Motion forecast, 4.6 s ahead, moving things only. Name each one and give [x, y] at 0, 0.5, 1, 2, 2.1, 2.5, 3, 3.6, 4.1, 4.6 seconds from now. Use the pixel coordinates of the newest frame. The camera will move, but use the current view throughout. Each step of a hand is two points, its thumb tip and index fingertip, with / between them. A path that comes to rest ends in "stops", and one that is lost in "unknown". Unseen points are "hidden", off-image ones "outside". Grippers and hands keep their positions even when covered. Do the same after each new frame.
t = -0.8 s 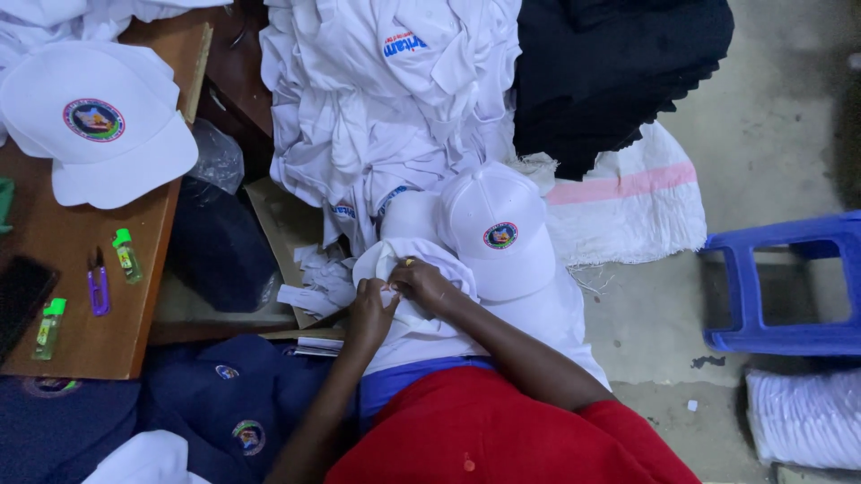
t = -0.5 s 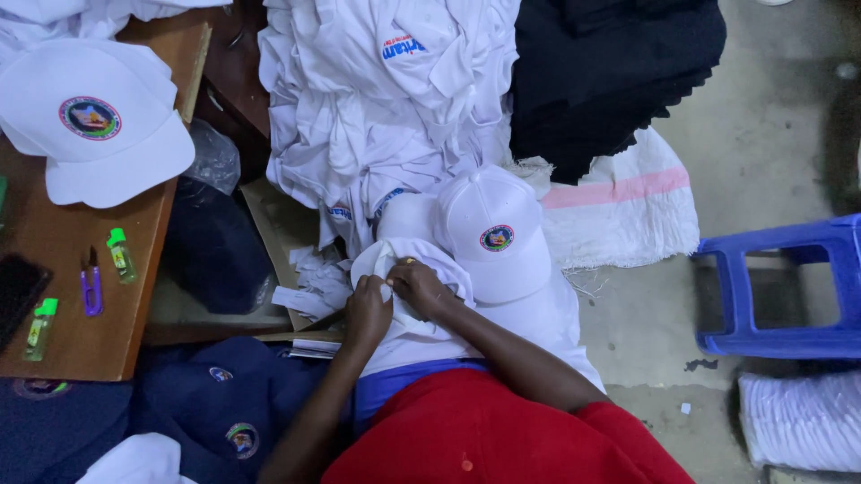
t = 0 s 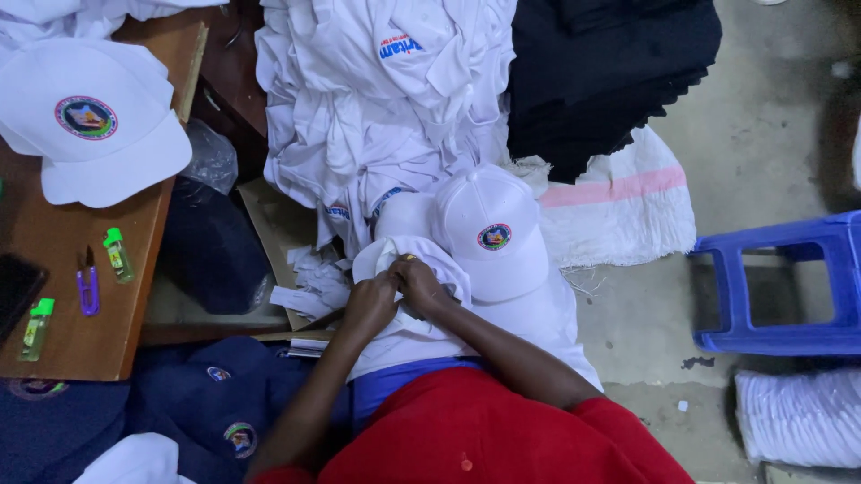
white cap with round logo: [408, 274] [407, 276] [401, 280] [406, 283] [404, 283] [407, 283] [408, 287] [407, 291] [397, 290] outside
white embroidery backing scrap: hidden hidden hidden hidden hidden [381, 312] [390, 269] [292, 274] hidden hidden
left hand: [399, 297]/[391, 289] [385, 303]/[396, 297] [400, 304]/[393, 294] [399, 305]/[392, 302] [397, 307]/[394, 300] [393, 296]/[393, 309] [396, 272]/[384, 258] [301, 256]/[284, 268] [371, 286]/[365, 250] [41, 456]/[7, 448]
right hand: [391, 279]/[388, 279] [392, 268]/[393, 272] [393, 258]/[395, 260] [393, 259]/[395, 265] [394, 258]/[396, 264] [395, 255]/[397, 259] [397, 265]/[395, 264] [404, 370]/[394, 316] [411, 329]/[394, 321] [490, 315]/[486, 306]

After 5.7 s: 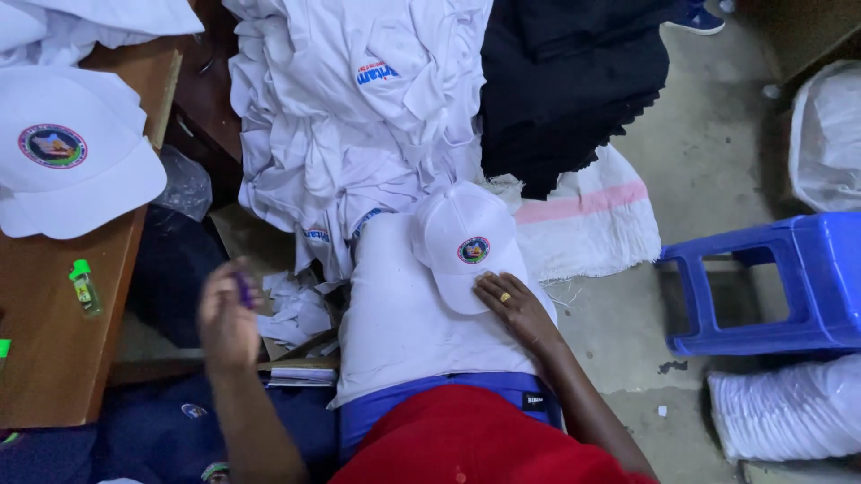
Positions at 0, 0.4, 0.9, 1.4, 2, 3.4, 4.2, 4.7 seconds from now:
white cap with round logo: [470, 247] [467, 292] [449, 285] [462, 275] [464, 279] [466, 285] hidden hidden
purple thread snips: [243, 288] [426, 288] [375, 241] [374, 271] [390, 285] [420, 303] stops
left hand: [233, 288]/[231, 267] [432, 285]/[439, 257] [392, 233]/[404, 218] [389, 258]/[391, 243] [394, 272]/[392, 255] [429, 315]/[423, 283] [426, 305]/[420, 283] [429, 305]/[427, 282]
right hand: [486, 306]/[473, 289] [461, 363]/[452, 345] [454, 352]/[451, 346] [531, 294]/[478, 269] [548, 259]/[472, 243] [521, 319]/[485, 287] unknown

